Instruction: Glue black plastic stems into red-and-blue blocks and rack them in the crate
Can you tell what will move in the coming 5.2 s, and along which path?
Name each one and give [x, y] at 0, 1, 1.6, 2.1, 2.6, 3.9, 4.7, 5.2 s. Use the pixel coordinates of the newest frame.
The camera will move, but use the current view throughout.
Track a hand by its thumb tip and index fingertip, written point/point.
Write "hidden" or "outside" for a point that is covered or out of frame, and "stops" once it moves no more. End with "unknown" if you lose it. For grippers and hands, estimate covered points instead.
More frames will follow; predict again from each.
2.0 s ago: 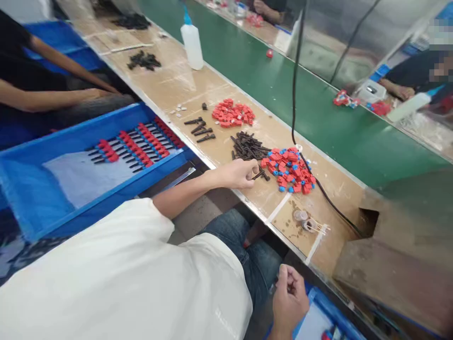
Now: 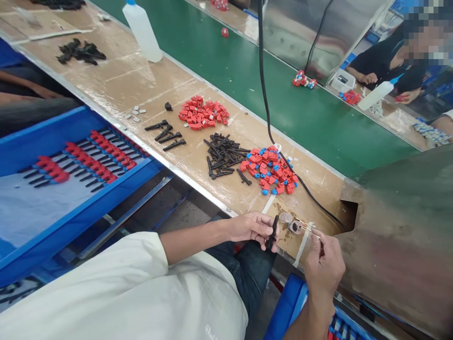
black plastic stem: [273, 232] [283, 231] [282, 232] [279, 229] [277, 227] [264, 223] stops
wooden cotton swab: [307, 229] [308, 254] [295, 252] [290, 258] [277, 251] [314, 282] [320, 250] [303, 229]
left hand: [273, 231]/[275, 236] [285, 231]/[286, 233] [286, 236]/[284, 238] [284, 232]/[282, 235] [282, 229]/[279, 232] [267, 223]/[267, 224] [270, 227]/[264, 228] [271, 224]/[263, 226]
right hand: [314, 237]/[309, 231] [316, 258]/[314, 254] [300, 255]/[301, 249] [292, 260]/[294, 257] [276, 262]/[272, 261] [317, 281]/[314, 284] [323, 249]/[324, 254] [305, 229]/[307, 229]

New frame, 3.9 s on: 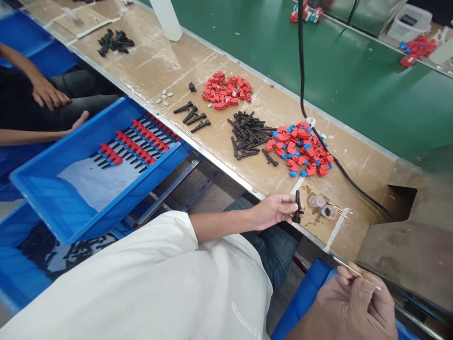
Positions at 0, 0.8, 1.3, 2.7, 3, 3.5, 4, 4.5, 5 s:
black plastic stem: [297, 207] [298, 210] [297, 208] hidden [285, 226] [297, 225] [293, 187] stops
wooden cotton swab: [357, 274] [365, 242] [340, 218] [338, 220] stops
red-and-blue block: hidden hidden hidden hidden hidden hidden hidden [327, 168] [341, 170]
right hand: [364, 274]/[358, 276] [371, 241]/[371, 246] [344, 217]/[346, 217] [247, 244]/[276, 220] [243, 251]/[269, 228] [257, 279]/[259, 259] [360, 219]/[357, 228] [322, 172]/[329, 177] [339, 169]/[337, 161]

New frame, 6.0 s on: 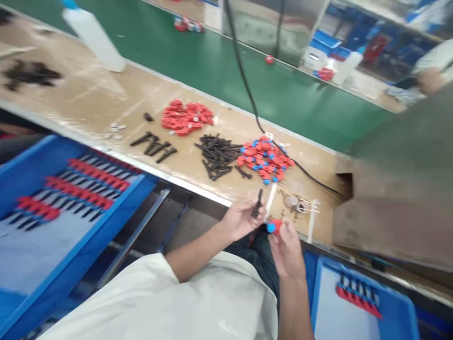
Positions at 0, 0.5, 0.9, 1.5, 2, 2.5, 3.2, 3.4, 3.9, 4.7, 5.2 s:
black plastic stem: [258, 204] [276, 216] [281, 219] [282, 220] [280, 220] [281, 222] [280, 221] [281, 225] [281, 232] [291, 237] [291, 239]
red-and-blue block: [274, 227] [285, 233] [286, 235] [286, 238] [283, 236] [281, 236] [285, 240] [284, 245] [285, 251] [299, 253] [297, 259]
left hand: [259, 200]/[258, 203] [279, 211]/[276, 215] [283, 214]/[280, 220] [288, 220]/[276, 226] [289, 220]/[276, 224] [289, 223]/[276, 225] [280, 228]/[285, 236] [276, 239]/[286, 243] [277, 244]/[285, 253] [281, 238]/[296, 246] [288, 239]/[287, 252]
right hand: [279, 224]/[278, 223] [289, 236]/[284, 227] [290, 233]/[281, 230] [290, 238]/[288, 227] [283, 243]/[292, 227] [280, 244]/[290, 228] [276, 245]/[283, 234] [271, 245]/[285, 236] [269, 250]/[284, 247] [305, 250]/[284, 256] [296, 254]/[286, 249]

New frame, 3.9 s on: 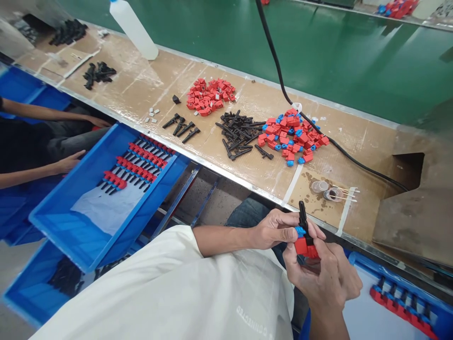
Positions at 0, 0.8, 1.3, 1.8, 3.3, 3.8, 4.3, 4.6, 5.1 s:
black plastic stem: [304, 222] [317, 229] [317, 232] [383, 299] [372, 287] hidden hidden hidden [373, 292]
black plastic stem: [264, 152] [264, 152] [264, 152] [264, 152] [264, 152] [264, 152] [269, 155] [279, 164] [311, 221]
red-and-blue block: [305, 244] [325, 250] [319, 253] [378, 315] [370, 297] hidden hidden hidden [370, 303]
left hand: [297, 235]/[308, 247] [304, 229]/[325, 242] [315, 233]/[313, 246] [340, 304]/[337, 304] [329, 302]/[320, 299] [296, 192]/[313, 196] [266, 161]/[271, 159] [279, 173]/[283, 171] [308, 219]/[318, 219]
right hand: [290, 240]/[308, 240] [336, 249]/[307, 250] [324, 251]/[311, 243] [376, 299]/[377, 309] [378, 303]/[381, 309] unknown

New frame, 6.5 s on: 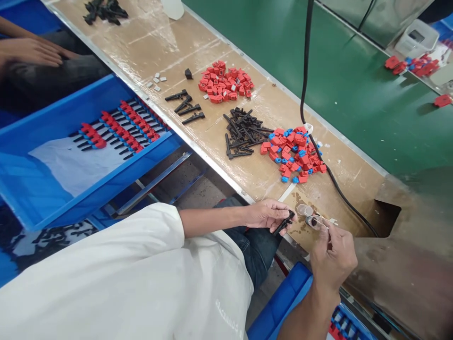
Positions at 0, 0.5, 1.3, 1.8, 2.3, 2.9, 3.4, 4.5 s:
black plastic stem: [283, 224] [284, 225] [286, 227] [288, 236] [295, 239] [297, 249] [291, 243] [288, 246]
wooden cotton swab: [323, 225] [326, 224] [330, 231] [329, 231] [338, 239] [329, 256] [307, 254] [304, 259]
left hand: [289, 214]/[294, 220] [289, 216]/[295, 222] [291, 221]/[295, 226] [296, 235]/[298, 241] [302, 239]/[306, 240] [305, 249]/[311, 253] [303, 246]/[303, 248] [300, 249]/[302, 250]
right hand: [323, 226]/[320, 221] [333, 228]/[329, 225] [339, 234]/[329, 236] [330, 230]/[328, 235] [352, 243]/[341, 245] [330, 255]/[331, 258] [304, 253]/[303, 250] [301, 256]/[300, 255]

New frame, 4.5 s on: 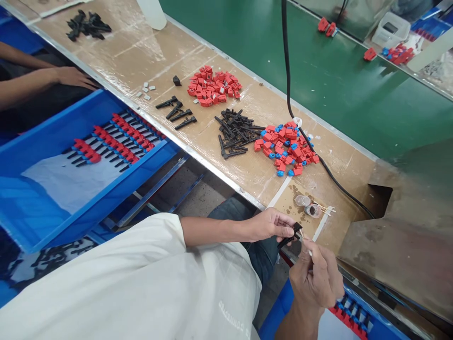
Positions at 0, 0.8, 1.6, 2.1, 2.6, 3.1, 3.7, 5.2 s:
wooden cotton swab: [305, 245] [307, 238] [306, 242] [336, 229] [325, 214] [338, 221] [323, 231] [321, 213]
left hand: [300, 234]/[303, 237] [295, 233]/[297, 235] [291, 235]/[297, 237] [287, 229]/[296, 232] [291, 227]/[299, 231] [302, 227]/[307, 227] [304, 230]/[307, 231] [293, 228]/[300, 232]
right hand: [302, 243]/[301, 241] [304, 239]/[309, 237] [304, 242]/[307, 240] [342, 230]/[339, 227] [328, 216]/[326, 216] [344, 219]/[340, 225] [326, 230]/[327, 233] [330, 226]/[339, 214]

